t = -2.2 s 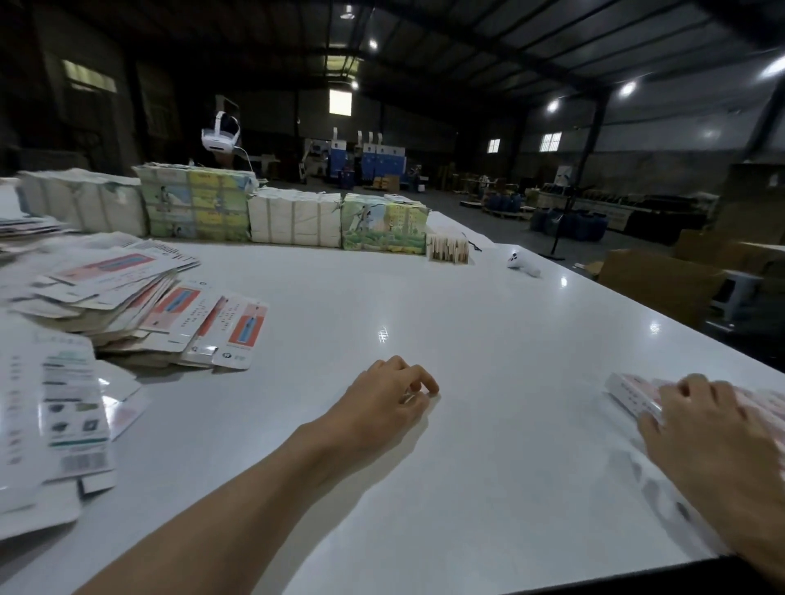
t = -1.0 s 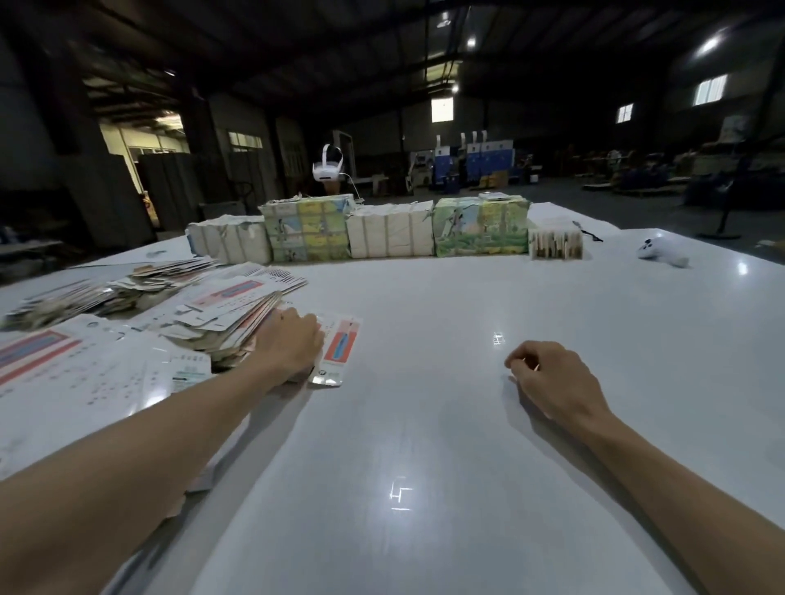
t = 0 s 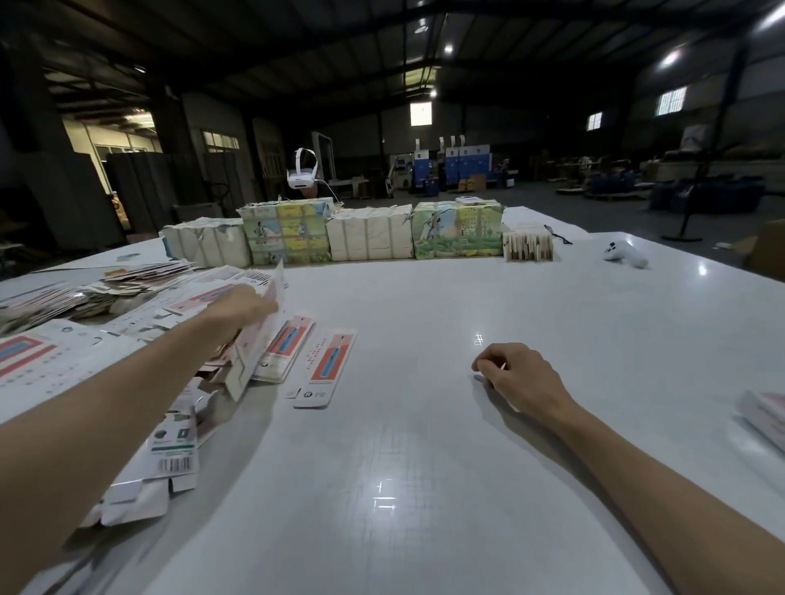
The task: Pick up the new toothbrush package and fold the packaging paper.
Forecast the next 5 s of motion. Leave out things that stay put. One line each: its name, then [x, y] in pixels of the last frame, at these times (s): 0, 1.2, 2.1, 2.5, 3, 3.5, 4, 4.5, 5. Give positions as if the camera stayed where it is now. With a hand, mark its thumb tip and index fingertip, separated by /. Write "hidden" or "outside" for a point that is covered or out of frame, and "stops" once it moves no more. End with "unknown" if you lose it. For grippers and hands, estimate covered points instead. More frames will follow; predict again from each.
pink and white toothbrush package: [255, 334] [426, 315] [400, 420] [403, 415] [395, 408] [418, 408] [411, 408] [407, 423] [409, 422]
left hand: [274, 307]/[258, 322] [404, 336]/[424, 353] [388, 324]/[419, 371] [397, 329]/[430, 359] [389, 331]/[419, 359] [392, 331]/[386, 306] [456, 376]/[414, 321] [453, 399]/[436, 343] [454, 400]/[427, 335]
right hand: [485, 363]/[477, 372] [460, 330]/[448, 338] [422, 343]/[418, 338] [432, 340]/[429, 348] [416, 341]/[424, 330] [425, 330]/[442, 321] [427, 330]/[429, 331] [450, 335]/[441, 333] [448, 330]/[437, 333]

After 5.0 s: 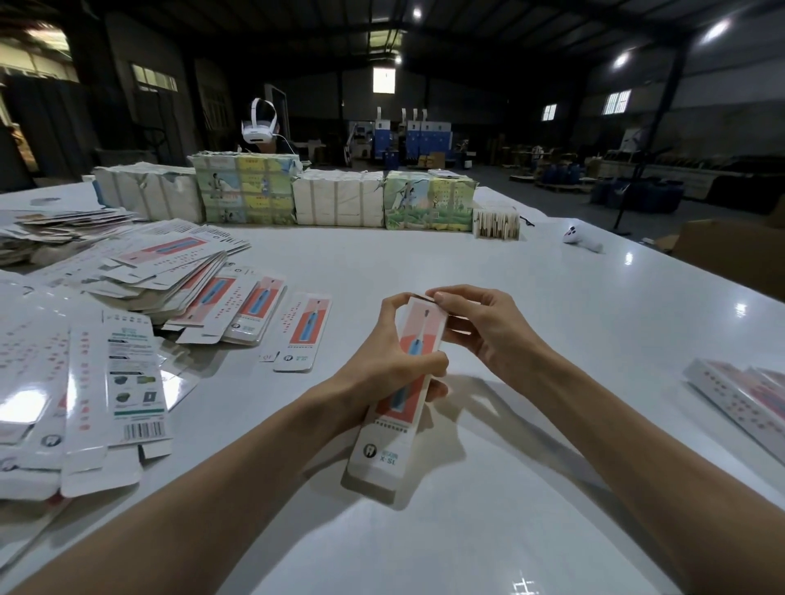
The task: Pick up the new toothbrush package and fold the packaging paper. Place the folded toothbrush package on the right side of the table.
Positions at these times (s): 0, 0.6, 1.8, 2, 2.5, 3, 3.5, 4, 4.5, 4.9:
pink and white toothbrush package: [404, 385] [404, 385] [389, 342] [391, 339] [658, 415] [769, 442] [754, 412] stops
pink and white toothbrush package: [299, 331] [299, 331] [299, 331] [299, 331] [299, 331] [299, 331] [300, 332] [301, 333] [375, 340] [436, 376]
left hand: [446, 364]/[420, 299] [448, 362]/[424, 289] [379, 294]/[400, 312] [377, 290]/[398, 300] [449, 381]/[466, 379] [450, 382]/[465, 375] [349, 309]/[341, 303] [332, 329]/[272, 293] [400, 325]/[395, 329] [466, 333]/[460, 343]
right hand: [440, 296]/[428, 299] [444, 294]/[430, 292] [380, 343]/[392, 324] [373, 361]/[394, 324] [612, 390]/[626, 363] [687, 393]/[717, 368] [444, 334]/[453, 344] [451, 337]/[446, 346] [463, 314]/[457, 324] [455, 295]/[446, 282]

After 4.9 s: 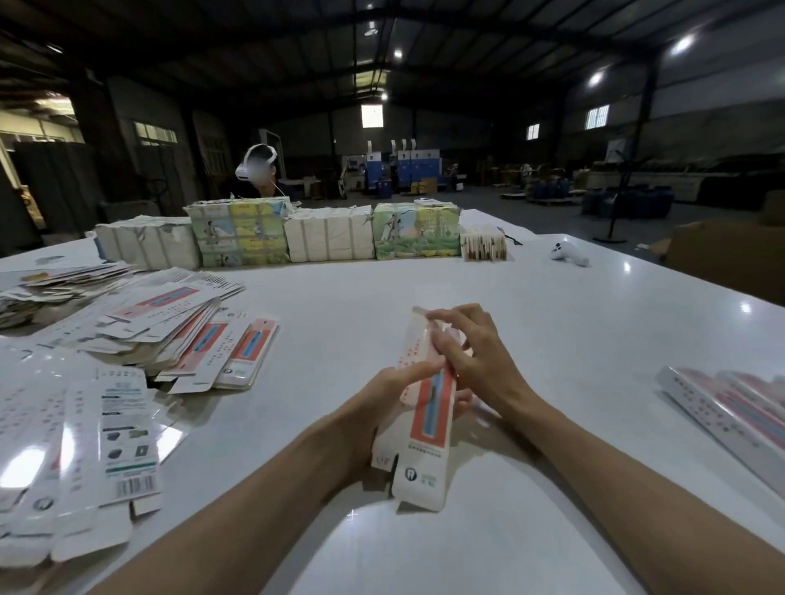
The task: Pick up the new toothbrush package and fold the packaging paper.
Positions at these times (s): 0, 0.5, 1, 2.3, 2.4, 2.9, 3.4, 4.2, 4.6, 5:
pink and white toothbrush package: [422, 409] [409, 407] [385, 389] [396, 421] [397, 424] [391, 429] [396, 434] [374, 432] [366, 415] [371, 396]
left hand: [446, 364]/[445, 372] [402, 340]/[432, 367] [382, 330]/[420, 344] [444, 388]/[411, 330] [450, 394]/[420, 330] [451, 399]/[419, 332] [453, 403]/[417, 331] [442, 390]/[405, 328] [411, 369]/[401, 363] [386, 330]/[410, 341]
right hand: [436, 326]/[428, 313] [432, 325]/[433, 335] [418, 327]/[426, 317] [440, 318]/[433, 314] [447, 318]/[426, 328] [445, 314]/[423, 326] [441, 330]/[427, 332] [425, 335]/[416, 335] [420, 346]/[420, 326] [386, 383]/[410, 345]

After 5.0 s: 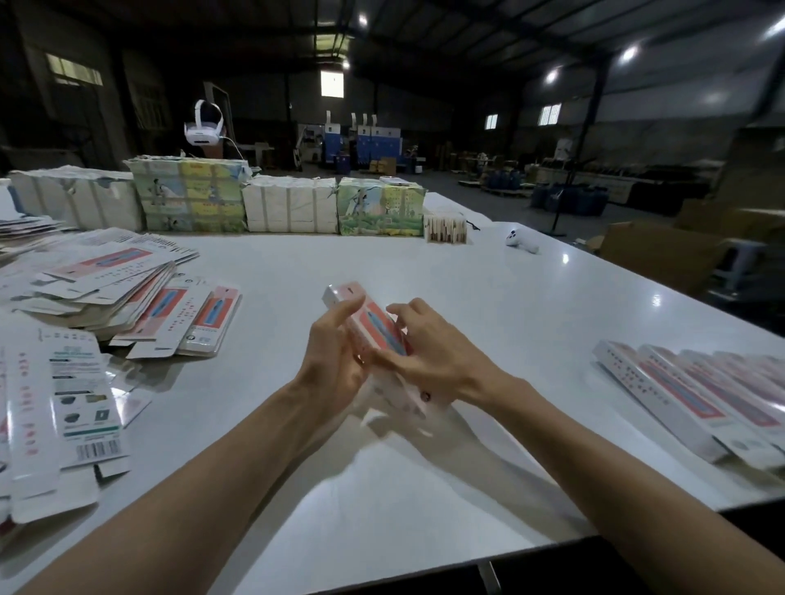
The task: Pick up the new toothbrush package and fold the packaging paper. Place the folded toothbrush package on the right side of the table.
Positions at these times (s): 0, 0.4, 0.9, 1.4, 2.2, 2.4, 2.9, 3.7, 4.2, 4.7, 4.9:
pink and white toothbrush package: [378, 343] [495, 347] [650, 397] [642, 375] stops
pink and white toothbrush package: [61, 405] [61, 405] [61, 405] [61, 405] [61, 405] [61, 405] [68, 439] [139, 459] [385, 348] [401, 353] [400, 355]
left hand: [363, 299]/[384, 311] [424, 376]/[432, 379] [423, 379]/[436, 381] [417, 367]/[428, 377] [139, 350]/[91, 343] [46, 402]/[68, 348] [62, 429]/[121, 421] [140, 449]/[171, 424] [356, 362]/[366, 349] [382, 306]/[404, 331] [371, 303]/[411, 322]
right hand: [363, 348]/[383, 315] [475, 362]/[492, 309] [620, 385]/[639, 363] [435, 315]/[435, 322] [412, 335]/[401, 343] [411, 337]/[399, 345] [412, 340]/[399, 348] [411, 339]/[398, 347] [393, 298]/[368, 327] [405, 310]/[401, 319] [405, 307]/[406, 318]

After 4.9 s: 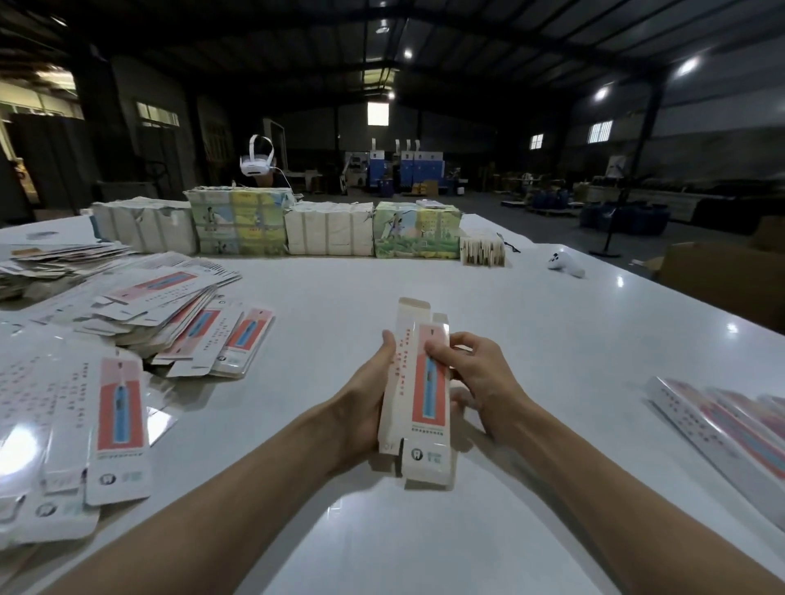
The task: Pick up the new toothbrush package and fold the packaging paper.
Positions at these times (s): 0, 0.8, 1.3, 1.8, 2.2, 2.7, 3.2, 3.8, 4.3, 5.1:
pink and white toothbrush package: [418, 390] [405, 387] [383, 381] [395, 395] [395, 412] [398, 422] [393, 422] [398, 422] [397, 429] [396, 429]
left hand: [394, 331]/[436, 353] [410, 331]/[441, 376] [378, 337]/[409, 354] [393, 327]/[401, 327] [442, 392]/[398, 330] [447, 399]/[415, 336] [442, 400]/[414, 337] [445, 400]/[413, 330] [447, 401]/[428, 327] [444, 400]/[420, 333]
right hand: [429, 337]/[431, 347] [440, 312]/[426, 328] [413, 334]/[426, 313] [416, 331]/[412, 310] [411, 343]/[412, 334] [435, 335]/[425, 330] [439, 319]/[422, 335] [439, 331]/[428, 337] [441, 341]/[427, 341] [436, 337]/[426, 341]

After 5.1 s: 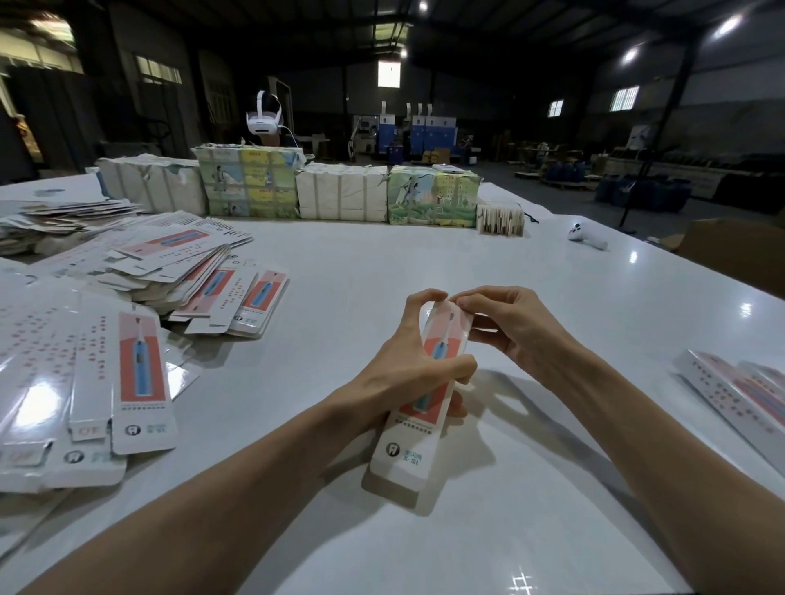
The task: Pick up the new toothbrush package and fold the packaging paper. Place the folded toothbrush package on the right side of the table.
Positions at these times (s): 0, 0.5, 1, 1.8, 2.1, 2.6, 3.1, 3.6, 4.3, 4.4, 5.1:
pink and white toothbrush package: [424, 390] [409, 381] [418, 369] [615, 360] [735, 413] [763, 413] stops
pink and white toothbrush package: [126, 375] [126, 375] [126, 375] [126, 375] [126, 375] [126, 375] [126, 375] [120, 385] [166, 313] [237, 314] [429, 357]
left hand: [469, 364]/[446, 296] [454, 351]/[423, 294] [449, 336]/[431, 331] [470, 378]/[484, 380] [471, 386]/[491, 389] [464, 371]/[483, 379] [289, 303]/[274, 303] [164, 370]/[66, 321] [211, 296]/[161, 199] [272, 292]/[240, 233] [436, 327]/[432, 333]
right hand: [461, 301]/[451, 304] [448, 301]/[436, 298] [451, 304]/[451, 289] [591, 371]/[605, 345] [690, 401]/[723, 385] [540, 325]/[551, 312] [441, 333]/[433, 336] [438, 338]/[428, 345] [439, 337]/[427, 346] [436, 331]/[423, 339] [439, 307]/[445, 301]

